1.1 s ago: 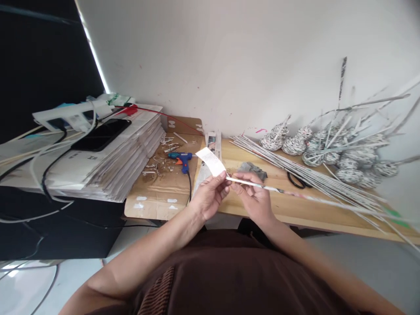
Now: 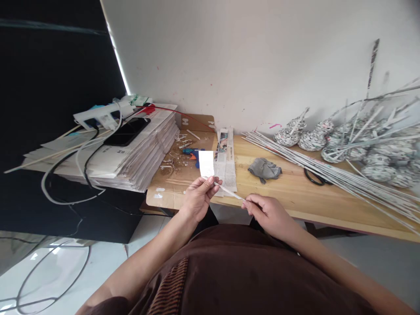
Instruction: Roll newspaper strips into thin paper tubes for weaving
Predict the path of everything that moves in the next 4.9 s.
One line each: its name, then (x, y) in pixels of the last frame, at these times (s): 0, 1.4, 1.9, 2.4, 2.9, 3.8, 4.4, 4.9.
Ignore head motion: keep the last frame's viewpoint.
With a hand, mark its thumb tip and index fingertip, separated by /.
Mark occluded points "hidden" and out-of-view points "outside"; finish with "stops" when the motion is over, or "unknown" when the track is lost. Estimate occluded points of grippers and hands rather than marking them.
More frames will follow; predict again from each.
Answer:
rolled newspaper tube: (253, 204) (252, 211) (251, 211) (252, 209) (250, 211) (248, 213) (247, 201) (249, 205)
left hand: (215, 178)/(212, 181) (213, 177)/(213, 177) (211, 177)/(212, 176) (211, 178)/(212, 177) (210, 179)/(212, 177) (204, 176)/(206, 177) (183, 146)/(195, 157) (169, 141)/(186, 153)
right hand: (245, 202)/(246, 212) (244, 203)/(242, 216) (242, 205)/(242, 215) (242, 206)/(240, 214) (242, 203)/(240, 214) (240, 207)/(238, 216) (235, 192)/(232, 205) (234, 187)/(232, 205)

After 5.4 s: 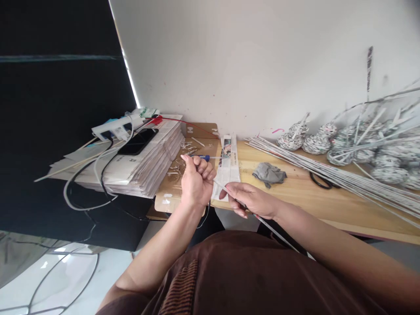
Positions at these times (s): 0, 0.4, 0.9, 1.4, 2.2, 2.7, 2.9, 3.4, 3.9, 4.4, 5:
rolled newspaper tube: (249, 210) (254, 214) (254, 212) (257, 220) (253, 220) (246, 197) (243, 210) (242, 210) (232, 212) (217, 189) (239, 187)
left hand: (184, 152)/(198, 166) (208, 163)/(213, 157) (205, 166)/(215, 169) (207, 169)/(215, 174) (201, 173)/(210, 176) (172, 166)/(179, 172) (170, 165)/(177, 171) (172, 169)/(181, 173) (172, 173)/(181, 176) (156, 168)/(166, 171) (177, 160)/(183, 164)
right hand: (227, 186)/(225, 199) (222, 182)/(221, 197) (222, 189)/(223, 196) (227, 190)/(226, 201) (225, 190)/(227, 209) (247, 202)/(247, 205) (251, 206)/(247, 225) (238, 200)/(234, 217) (210, 199)/(214, 212) (222, 192)/(224, 198) (251, 195)/(252, 202)

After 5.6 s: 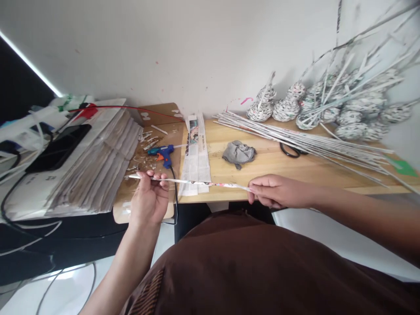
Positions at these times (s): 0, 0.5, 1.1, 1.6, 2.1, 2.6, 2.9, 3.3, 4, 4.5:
rolled newspaper tube: (230, 186) (229, 190) (223, 197) (224, 190) (223, 191) (222, 192) (223, 205) (224, 206) (225, 202) (227, 211)
left hand: (138, 171)/(151, 174) (139, 178)/(152, 183) (143, 180)/(156, 186) (134, 182)/(148, 186) (125, 177)/(139, 183) (126, 177)/(142, 183) (125, 176)/(141, 183) (129, 178)/(146, 185) (132, 179)/(145, 185) (146, 180)/(158, 185)
right hand: (250, 187)/(252, 201) (236, 195)/(240, 199) (222, 201)/(229, 207) (235, 193)/(239, 197) (237, 199)/(239, 197) (232, 198)/(236, 200) (234, 201)/(244, 228) (225, 200)/(238, 221) (224, 206)/(230, 212) (215, 202)/(222, 218)

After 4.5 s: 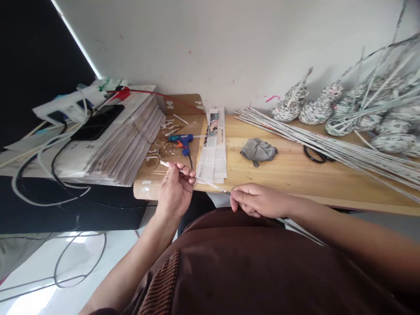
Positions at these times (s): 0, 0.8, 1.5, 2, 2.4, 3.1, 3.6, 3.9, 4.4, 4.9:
rolled newspaper tube: (245, 202) (253, 206) (248, 191) (249, 193) (253, 204) (247, 203) (250, 209) (248, 206) (250, 203) (245, 196)
left hand: (171, 161)/(181, 167) (191, 167)/(199, 167) (180, 164)/(189, 166) (180, 163)/(190, 166) (187, 165)/(194, 166) (193, 169)/(199, 168) (191, 169)/(197, 170) (189, 169)/(194, 170) (181, 166)/(187, 166) (171, 164)/(177, 164)
right hand: (234, 191)/(238, 209) (218, 188)/(216, 199) (228, 190)/(231, 192) (230, 190)/(231, 199) (224, 188)/(226, 201) (218, 189)/(226, 198) (218, 185)/(225, 203) (219, 187)/(222, 202) (231, 191)/(232, 210) (244, 194)/(243, 203)

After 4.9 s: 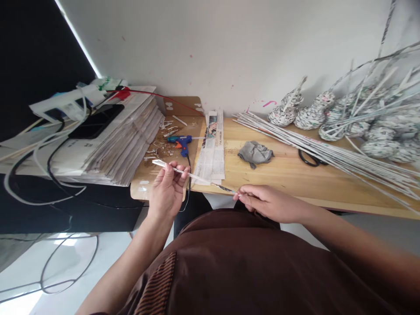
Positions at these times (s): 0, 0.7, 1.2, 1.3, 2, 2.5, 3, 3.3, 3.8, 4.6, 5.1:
rolled newspaper tube: (242, 196) (244, 198) (247, 205) (247, 206) (252, 200) (253, 209) (249, 202) (244, 191) (242, 187) (240, 185) (248, 203)
left hand: (170, 163)/(176, 164) (171, 162)/(177, 164) (181, 166)/(186, 168) (182, 166)/(187, 168) (188, 168)/(193, 170) (187, 169)/(192, 170) (185, 168)/(190, 169) (178, 167)/(184, 167) (168, 164)/(175, 165) (160, 162)/(167, 162) (178, 163)/(185, 163)
right hand: (241, 194)/(239, 203) (253, 202)/(248, 213) (218, 193)/(219, 200) (217, 191)/(219, 200) (215, 188)/(220, 195) (217, 182)/(214, 197) (221, 189)/(226, 203) (228, 191)/(230, 194) (246, 191)/(243, 195) (255, 192)/(256, 199) (223, 187)/(221, 203)

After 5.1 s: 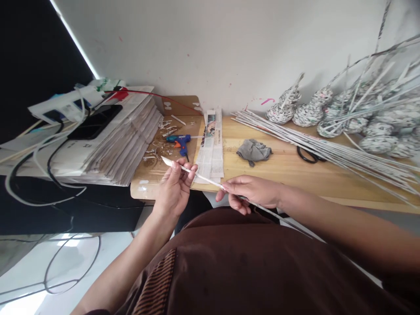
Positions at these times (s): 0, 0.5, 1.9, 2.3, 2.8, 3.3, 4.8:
rolled newspaper tube: (247, 200) (246, 202) (242, 195) (246, 193) (241, 202) (239, 201) (218, 174)
left hand: (177, 162)/(184, 162) (178, 164)/(184, 165) (171, 165)/(176, 163) (177, 166)/(183, 163) (182, 167)/(187, 166) (181, 166)/(186, 165) (177, 152)/(181, 151)
right hand: (222, 185)/(220, 201) (216, 185)/(227, 202) (246, 199)/(246, 206) (234, 195)/(236, 191) (212, 185)/(218, 200) (206, 178)/(211, 198) (187, 161)/(195, 172)

